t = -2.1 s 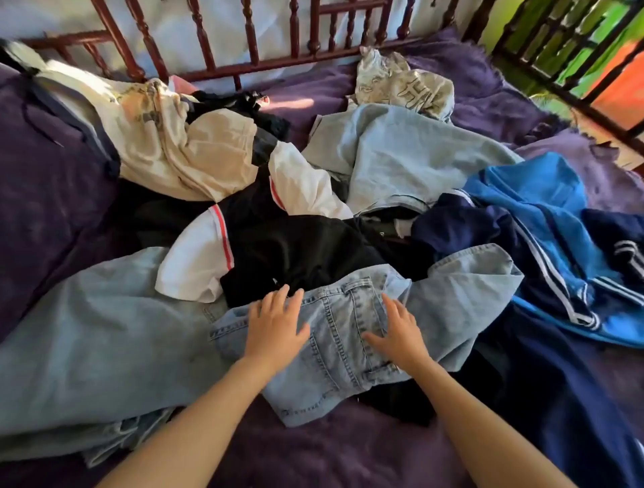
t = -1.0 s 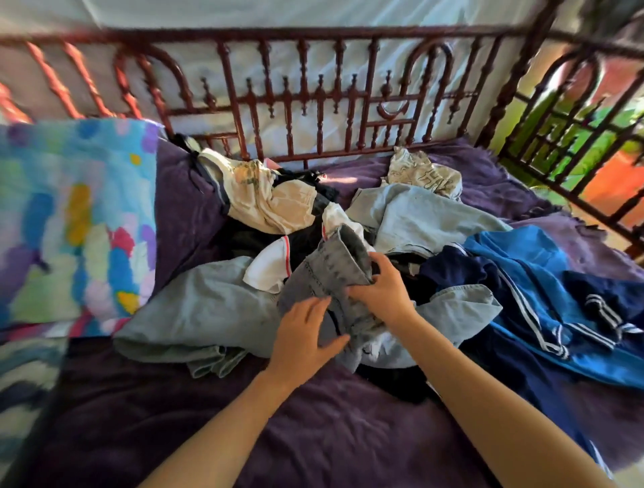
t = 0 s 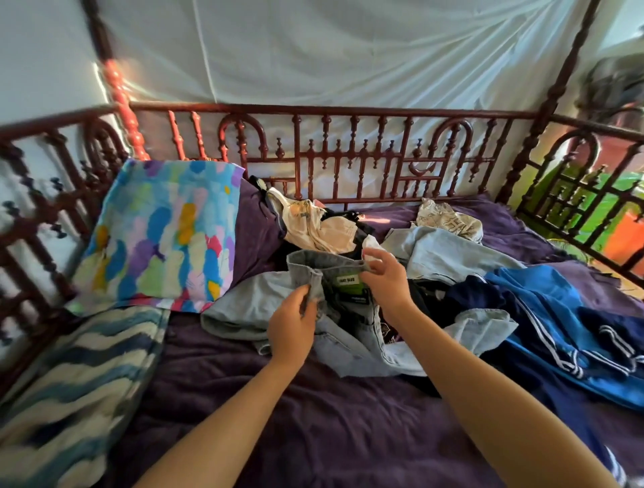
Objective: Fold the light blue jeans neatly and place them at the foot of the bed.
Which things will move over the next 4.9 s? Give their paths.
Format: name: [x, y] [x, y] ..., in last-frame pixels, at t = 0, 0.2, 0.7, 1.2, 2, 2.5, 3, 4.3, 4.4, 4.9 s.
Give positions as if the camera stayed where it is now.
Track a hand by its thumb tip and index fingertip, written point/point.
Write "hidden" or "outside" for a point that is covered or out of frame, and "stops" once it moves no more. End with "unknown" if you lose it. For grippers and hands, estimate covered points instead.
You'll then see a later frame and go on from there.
light blue jeans with green tag: [342, 317] [344, 299] [393, 280] [420, 188] [318, 231] [315, 316] [327, 344] [307, 380] [304, 380] [310, 368]
left hand: [312, 296]/[307, 282] [289, 271]/[281, 260] [260, 180]/[244, 162] outside [247, 152]/[239, 143] [279, 289]/[266, 277] [312, 409]/[307, 389] [214, 417]/[212, 433] [219, 420]/[214, 432] [298, 387]/[292, 376]
right hand: [362, 277]/[360, 254] [379, 245]/[378, 219] [458, 161]/[448, 138] outside [374, 158]/[376, 149] [342, 289]/[349, 279] [380, 422]/[385, 409] [273, 481]/[279, 462] [297, 438]/[304, 428] [365, 388]/[376, 394]

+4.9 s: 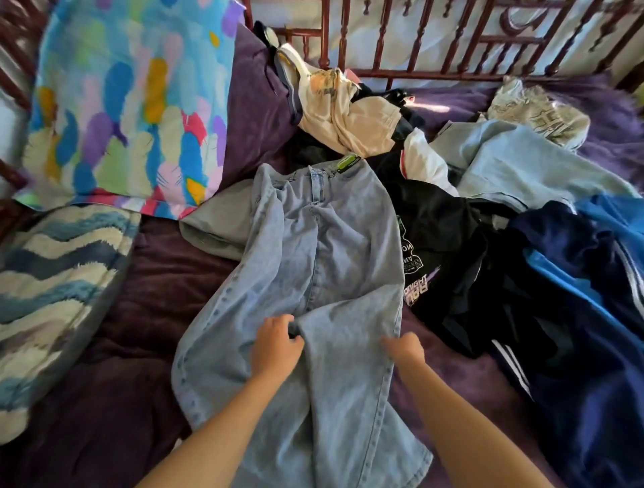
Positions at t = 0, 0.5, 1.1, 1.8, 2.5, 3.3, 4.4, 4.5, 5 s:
light blue jeans with green tag: [312, 307] [337, 248] [339, 229] [321, 215] [358, 129] [387, 131] [410, 82] [411, 68] [410, 56]
left hand: [293, 334]/[287, 318] [396, 294]/[388, 287] [299, 186]/[296, 189] [270, 175]/[255, 171] [326, 47]/[324, 28] [360, 21]/[377, 3] outside outside outside
right hand: [379, 340]/[392, 344] [469, 235]/[465, 239] [408, 182]/[414, 179] [356, 163]/[368, 159] [348, 16]/[348, 14] outside outside outside outside

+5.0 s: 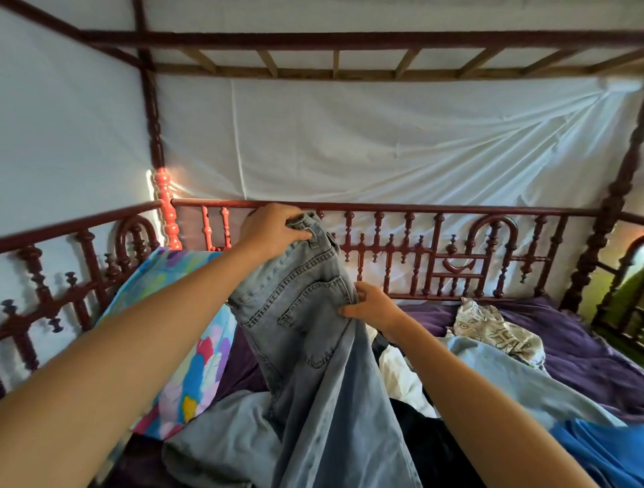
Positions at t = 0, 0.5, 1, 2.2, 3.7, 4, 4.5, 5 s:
light blue jeans with green tag: [322, 357] [263, 355] [311, 275] [212, 465] [246, 446] [243, 450] [239, 435] [235, 436]
left hand: [313, 233]/[305, 222] [220, 193]/[209, 180] [147, 189]/[144, 191] [149, 413]/[149, 399] outside/[294, 480] outside [258, 479]/[269, 461] [261, 453]/[262, 454]
right hand: [336, 312]/[336, 297] [295, 341]/[299, 344] [323, 210]/[327, 214] [285, 453]/[294, 442] outside outside outside outside

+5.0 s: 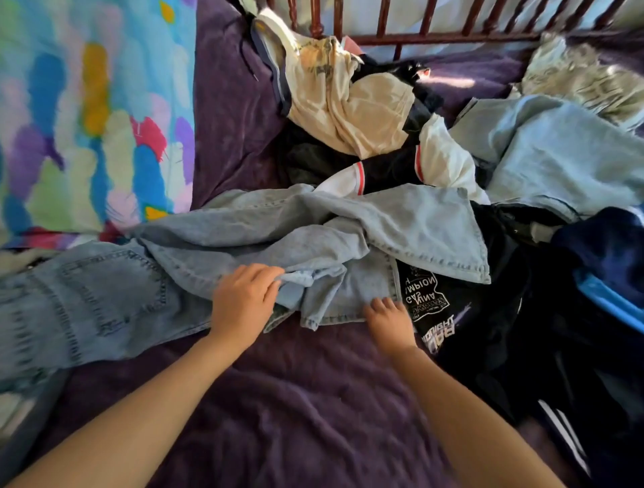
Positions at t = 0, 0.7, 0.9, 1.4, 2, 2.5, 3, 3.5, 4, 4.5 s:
light blue jeans with green tag: [231, 257] [236, 275] [321, 251] [346, 228] [302, 231] [309, 224] [310, 232] [322, 258] [324, 252] [310, 263]
left hand: [276, 277]/[277, 274] [325, 243]/[325, 244] [319, 162]/[320, 165] [339, 175]/[336, 163] [368, 224]/[363, 221] [328, 290]/[330, 260] [385, 289]/[394, 260] [379, 318]/[395, 299] [371, 256]/[378, 239] [365, 325]/[356, 333]
right hand: [383, 355]/[376, 336] outside outside [529, 231]/[527, 222] [481, 270]/[473, 252] [544, 199]/[538, 193] [487, 266]/[492, 266] [547, 298]/[552, 292] [500, 272]/[496, 272] [461, 283]/[459, 288]

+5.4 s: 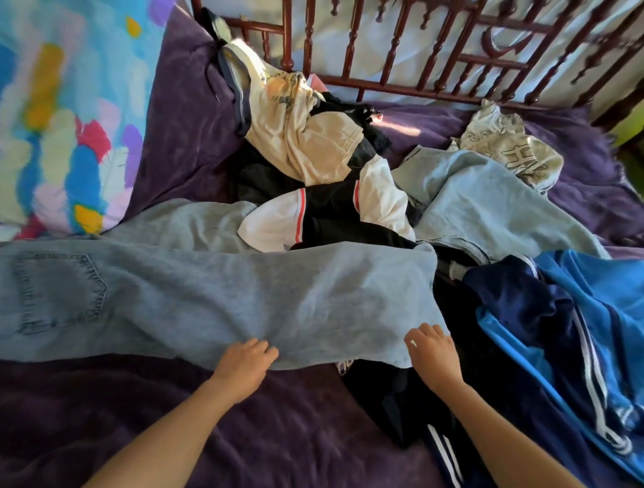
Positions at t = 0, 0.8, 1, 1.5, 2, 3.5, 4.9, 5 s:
light blue jeans with green tag: [221, 302] [250, 304] [263, 288] [258, 301] [272, 296] [146, 302] [199, 312] [208, 313]
left hand: [248, 385]/[261, 367] [293, 338]/[284, 330] [309, 322]/[299, 306] [277, 396]/[277, 348] [247, 379]/[255, 355] [197, 319]/[181, 297] [299, 319]/[301, 298] [324, 297]/[326, 272]
right hand: [409, 358]/[408, 352] [426, 319]/[427, 325] [475, 310]/[480, 316] [423, 338]/[428, 342] [459, 347]/[474, 355] [256, 345]/[289, 324] [381, 311]/[379, 318] [383, 316]/[377, 318]

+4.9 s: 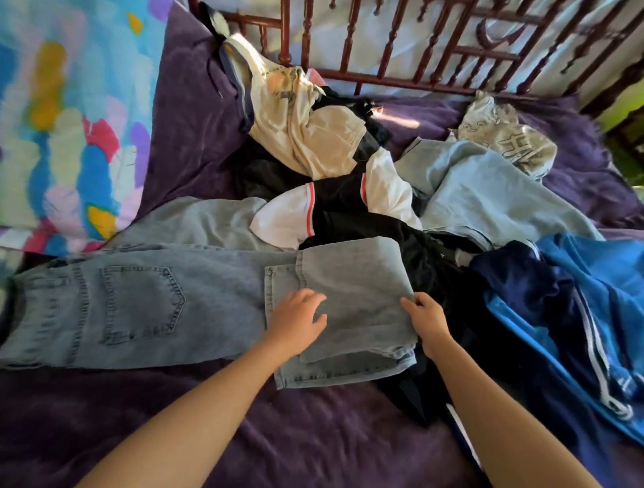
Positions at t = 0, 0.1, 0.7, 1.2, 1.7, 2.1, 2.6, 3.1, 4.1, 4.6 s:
light blue jeans with green tag: [226, 307] [235, 307] [275, 303] [270, 303] [291, 303] [267, 305] [234, 304] [176, 312] [83, 301] [83, 301]
left hand: [326, 308]/[325, 289] [349, 286]/[348, 263] [394, 254]/[395, 246] [392, 252]/[396, 239] [364, 223]/[371, 213] [369, 281]/[360, 255] [277, 331]/[270, 316] [156, 349]/[147, 332] outside [50, 419]/[77, 320]
right hand: [402, 298]/[400, 304] [404, 302]/[398, 305] [410, 343]/[407, 355] [408, 349]/[411, 357] [426, 379]/[435, 378] [395, 324]/[422, 308] [358, 301]/[356, 295] [225, 322]/[236, 303] outside/[27, 307] [94, 404]/[117, 334]

